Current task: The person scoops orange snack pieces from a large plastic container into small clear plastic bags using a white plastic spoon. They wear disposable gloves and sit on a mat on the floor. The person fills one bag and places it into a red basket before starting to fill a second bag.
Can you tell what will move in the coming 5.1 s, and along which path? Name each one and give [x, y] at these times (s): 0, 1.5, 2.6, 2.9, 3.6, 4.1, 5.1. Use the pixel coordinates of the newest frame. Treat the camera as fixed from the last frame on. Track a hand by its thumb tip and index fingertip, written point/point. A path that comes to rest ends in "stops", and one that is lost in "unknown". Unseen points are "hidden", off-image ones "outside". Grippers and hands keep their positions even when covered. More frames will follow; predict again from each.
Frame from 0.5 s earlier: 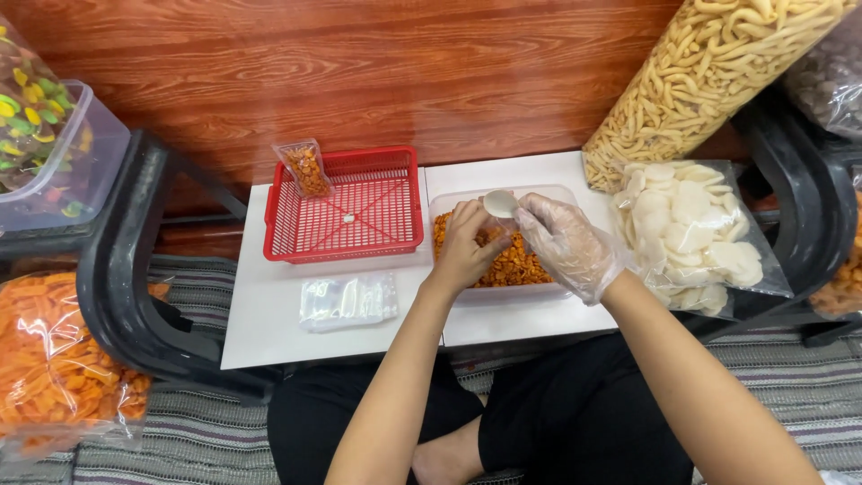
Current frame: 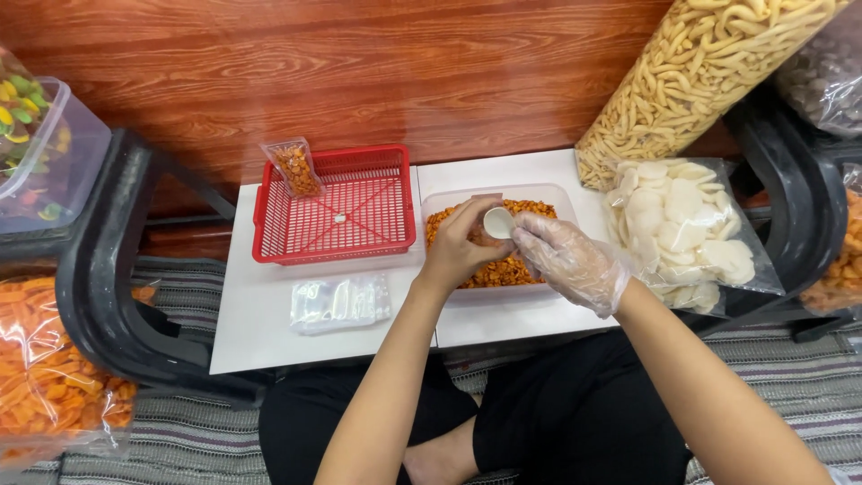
white plastic spoon: [506, 225] [515, 250] [538, 184] [525, 218] [513, 237] [546, 202] [515, 197]
small clear plastic bag: [485, 232] [475, 224] [482, 199] [468, 192] [461, 192] [482, 202] [488, 206]
left hand: [513, 241]/[504, 202] [505, 226]/[482, 203] [516, 211]/[495, 176] [500, 192]/[478, 166] [494, 192]/[469, 167] [512, 201]/[493, 185] [520, 215]/[504, 176]
right hand: [514, 231]/[508, 253] [514, 249]/[509, 241] [553, 185]/[539, 175] [528, 220]/[527, 210] [519, 235]/[513, 229] [559, 205]/[556, 189] [529, 194]/[531, 187]

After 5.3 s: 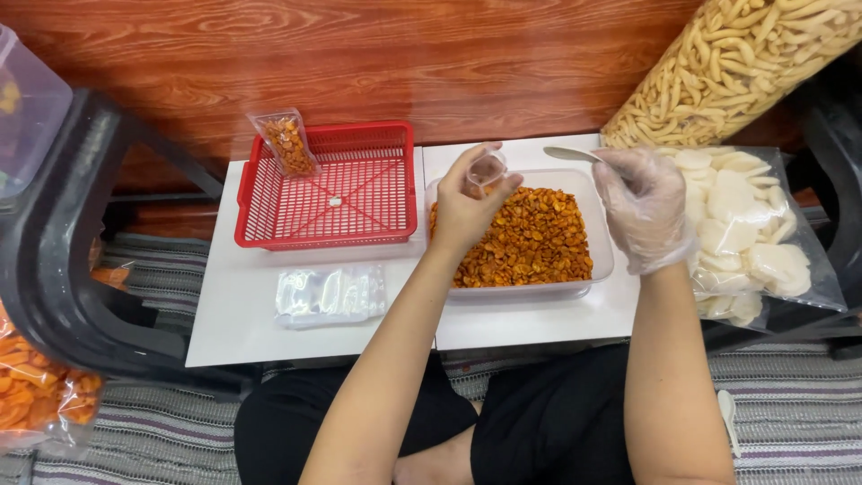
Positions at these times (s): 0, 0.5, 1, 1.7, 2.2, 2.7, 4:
white plastic spoon: [582, 156] [534, 219] [535, 227] [534, 226] [531, 228] [574, 187] [538, 204]
small clear plastic bag: [485, 175] [476, 174] [470, 187] [487, 194] [483, 192] [501, 188] [476, 177]
left hand: [522, 176]/[501, 147] [475, 162]/[488, 143] [482, 181]/[485, 147] [517, 197]/[508, 184] [511, 191]/[504, 181] [525, 199]/[519, 181] [500, 174]/[475, 173]
right hand: [597, 163]/[596, 153] [535, 228]/[534, 214] [533, 229]/[528, 220] [535, 213]/[533, 218] [521, 218]/[525, 230] [584, 173]/[588, 174] [544, 196]/[541, 204]

